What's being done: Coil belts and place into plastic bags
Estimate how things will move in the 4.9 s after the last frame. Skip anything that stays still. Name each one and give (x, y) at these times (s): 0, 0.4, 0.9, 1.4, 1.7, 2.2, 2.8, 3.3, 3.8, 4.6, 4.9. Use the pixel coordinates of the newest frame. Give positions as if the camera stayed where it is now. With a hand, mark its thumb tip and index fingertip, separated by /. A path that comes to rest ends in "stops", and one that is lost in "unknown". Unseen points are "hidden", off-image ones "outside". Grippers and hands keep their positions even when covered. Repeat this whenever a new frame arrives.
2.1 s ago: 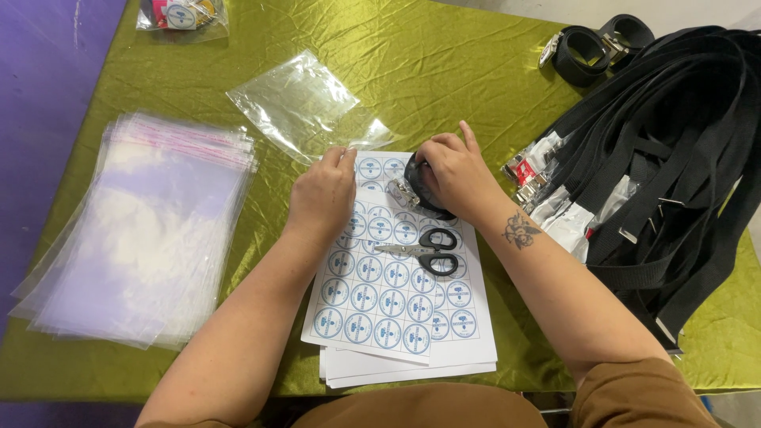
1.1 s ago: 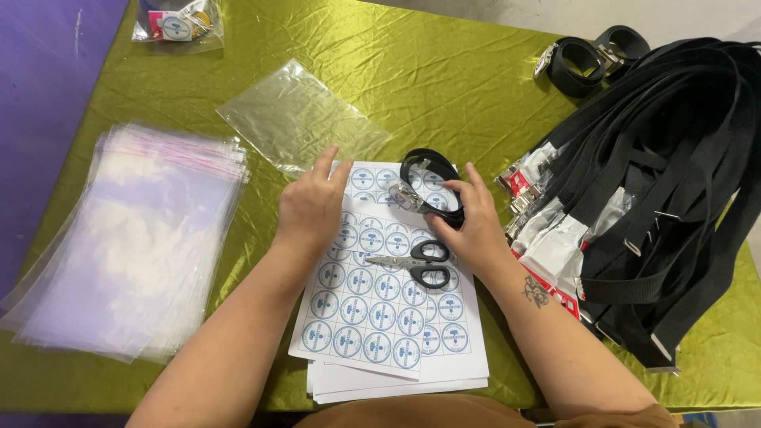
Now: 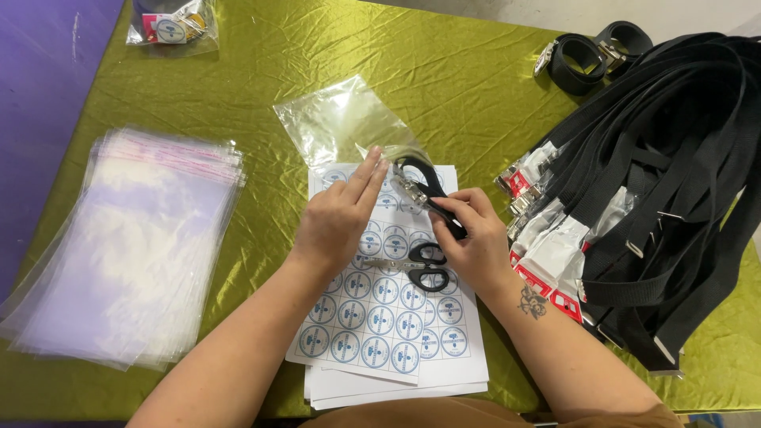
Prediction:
coiled black belt with silver buckle: (426, 194) (416, 199) (417, 197) (396, 213) (394, 205) (392, 195) (384, 195) (382, 194) (397, 204) (380, 188) (397, 203)
clear plastic bag: (347, 128) (382, 156) (382, 158) (369, 182) (376, 186) (370, 172) (376, 184) (410, 213) (425, 222) (414, 212) (426, 224)
left hand: (345, 201)/(382, 163) (403, 239)/(440, 215) (343, 176)/(296, 158) (348, 180)/(360, 174) (383, 200)/(386, 192) (374, 190)/(377, 173) (319, 192)/(378, 171) (298, 181)/(368, 164) (321, 190)/(393, 167) (308, 180)/(376, 154) (323, 187)/(396, 167)
right hand: (433, 213)/(435, 201) (425, 225)/(429, 219) (423, 215)/(425, 203) (407, 235)/(407, 224) (406, 230)/(407, 214) (402, 243)/(396, 221) (404, 242)/(402, 231) (412, 237)/(404, 227) (394, 261)/(401, 231) (405, 242)/(389, 225) (403, 253)/(405, 242)

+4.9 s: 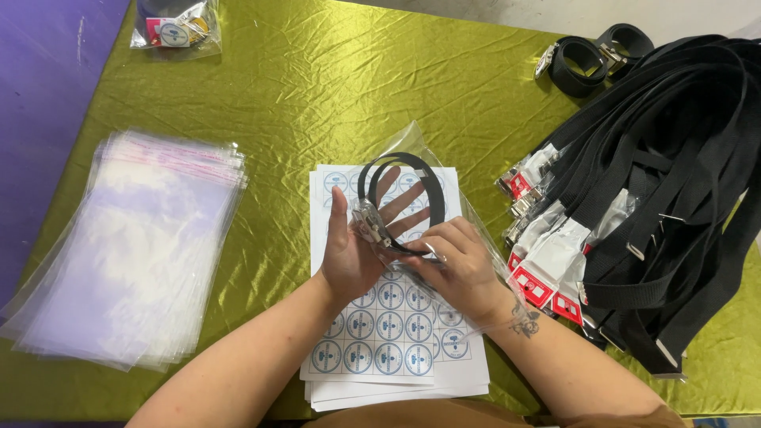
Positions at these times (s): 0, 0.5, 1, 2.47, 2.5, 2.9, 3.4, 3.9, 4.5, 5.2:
coiled black belt with silver buckle: (400, 204) (402, 206) (404, 204) (390, 188) (389, 185) (372, 162) stops
clear plastic bag: (428, 226) (429, 227) (427, 223) (427, 211) (426, 207) (413, 170) (410, 154) stops
black-handled scissors: (414, 268) (414, 268) (414, 268) (414, 268) (414, 268) (414, 268) (409, 267) (409, 243) (444, 220) (429, 271)
strip of round blue logo stickers: hidden hidden hidden (384, 248) (384, 248) (384, 248) (384, 250) (377, 240) (389, 205) (392, 223)
left hand: (325, 189)/(398, 168) (327, 190)/(402, 171) (338, 188)/(393, 164) (354, 200)/(364, 179) (354, 200)/(363, 178) (362, 203)/(354, 167) (375, 246)/(371, 230) (379, 249)/(382, 234) (382, 210)/(383, 199) (388, 214)/(385, 227)
right hand: (405, 255)/(407, 243) (409, 260)/(412, 252) (404, 255)/(412, 249) (424, 230)/(422, 211) (425, 231)/(422, 208) (481, 203)/(483, 167) (431, 256)/(429, 256) (436, 258)/(429, 241) (422, 242)/(424, 230) (428, 306)/(420, 301)

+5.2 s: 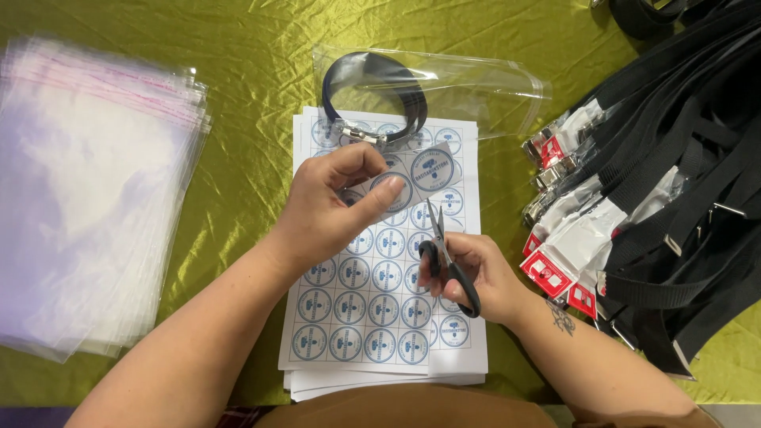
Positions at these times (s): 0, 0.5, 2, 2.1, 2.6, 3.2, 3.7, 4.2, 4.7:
black-handled scissors: (444, 256) (435, 262) (430, 255) (429, 254) (428, 250) stops
strip of round blue logo stickers: (398, 188) (398, 211) (398, 208) (398, 208) (397, 208) (396, 209) (399, 217) (383, 215) (381, 219)
single round blue logo sticker: (433, 169) (435, 194) (434, 192) (434, 192) (434, 190) (434, 193) (441, 206) (432, 198) (433, 206)
left hand: (395, 178)/(389, 193) (403, 205)/(393, 215) (402, 201)/(395, 211) (402, 201)/(395, 211) (402, 199)/(395, 209) (402, 205)/(396, 213) (408, 214)/(400, 222) (400, 209)/(422, 203) (403, 218)/(433, 196)
right hand: (437, 296)/(424, 277) (428, 301)/(415, 277) (414, 287)/(417, 274) (412, 285)/(418, 275) (412, 279)/(424, 274) (413, 279)/(426, 274) (410, 280)/(424, 273) (415, 279)/(428, 273) (416, 282)/(428, 272)

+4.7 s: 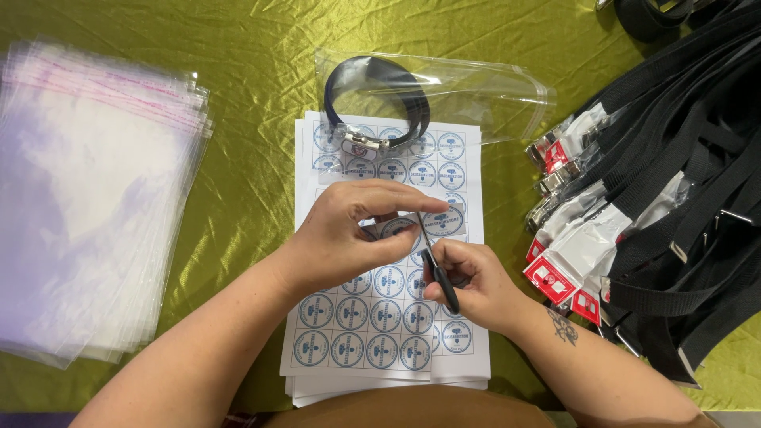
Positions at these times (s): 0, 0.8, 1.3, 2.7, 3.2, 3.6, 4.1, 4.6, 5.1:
coiled black belt with silver buckle: (377, 105) (377, 105) (377, 105) (384, 126) (380, 133) stops
clear plastic bag: (433, 101) (433, 101) (433, 101) (438, 139) (429, 152) (430, 156) (429, 157) (429, 157) (430, 149)
black-handled scissors: (432, 260) (429, 239) (411, 262) (396, 279) stops
strip of round blue logo stickers: (390, 231) (361, 212) hidden (317, 263) stops
single round blue logo sticker: (442, 220) (409, 162) (427, 206) (459, 154) (395, 160) (378, 166) (373, 172) (360, 177) hidden
left hand: (412, 231)/(443, 210) (385, 169)/(398, 145) (405, 201)/(424, 178) (363, 183)/(353, 104) (369, 190)/(372, 117) (370, 190)/(372, 120) (369, 191)/(373, 121) (370, 193)/(375, 121) (368, 189)/(365, 124)
right hand: (423, 293)/(433, 283) (445, 253)/(451, 225) (429, 267)/(431, 244) (468, 157)/(464, 140) (409, 171)/(413, 153) (401, 178)/(400, 164) (401, 185)/(391, 162) (404, 192)/(374, 165) (434, 173)/(406, 145)

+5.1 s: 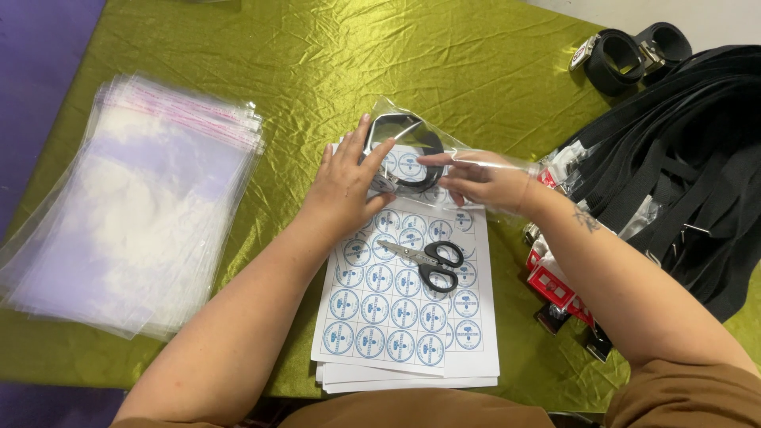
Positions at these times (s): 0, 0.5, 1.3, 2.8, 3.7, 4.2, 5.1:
coiled black belt with silver buckle: (404, 153) (382, 137) (409, 157) (405, 159) (401, 158) (396, 159) (405, 128)
clear plastic bag: (446, 163) (422, 120) (438, 103) (434, 105) (415, 113) (411, 157) (402, 125)
left hand: (391, 198)/(392, 143) (410, 183)/(368, 137) (362, 107)/(363, 114) (354, 116)/(344, 113) (355, 113)/(359, 98) (343, 115)/(347, 120) (360, 119)/(374, 117)
right hand: (448, 184)/(424, 162) (497, 155)/(494, 139) (477, 116)/(478, 118) (485, 128)/(503, 122) (476, 134)/(474, 113) (480, 136)/(470, 154) (463, 136)/(461, 135)

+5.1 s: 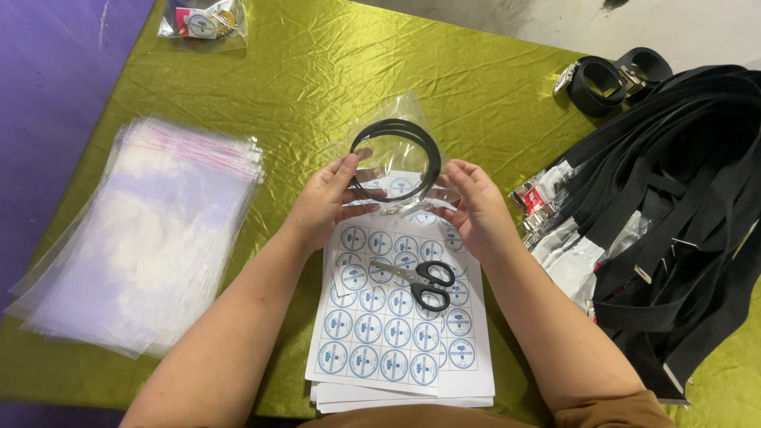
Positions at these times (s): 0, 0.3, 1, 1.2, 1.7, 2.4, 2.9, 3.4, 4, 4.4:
coiled black belt with silver buckle: (395, 163) (395, 176) (396, 156) (384, 149) (317, 55) (314, 32) (310, 14) (328, 30) stops
clear plastic bag: (392, 160) (395, 174) (395, 159) (383, 154) (314, 54) (311, 32) (310, 18) (326, 35) stops
single round blue logo sticker: hidden hidden (390, 203) (377, 193) (314, 101) hidden hidden (313, 41) stops
left hand: (354, 155)/(369, 152) (359, 158)/(368, 157) (360, 159)/(356, 158) (346, 150)/(342, 151) (287, 58)/(279, 48) (337, 57)/(305, 6) (335, 62)/(331, 29) (378, 80)/(368, 37) (422, 187)/(406, 166) (415, 189)/(408, 167)
right hand: (453, 167)/(452, 165) (424, 189)/(420, 180) (420, 171)/(417, 168) (413, 163)/(407, 160) (411, 162)/(403, 155) (423, 186)/(414, 180) (425, 182)/(415, 178) (423, 182)/(415, 176) (434, 191)/(423, 179) (591, 282)/(560, 257)

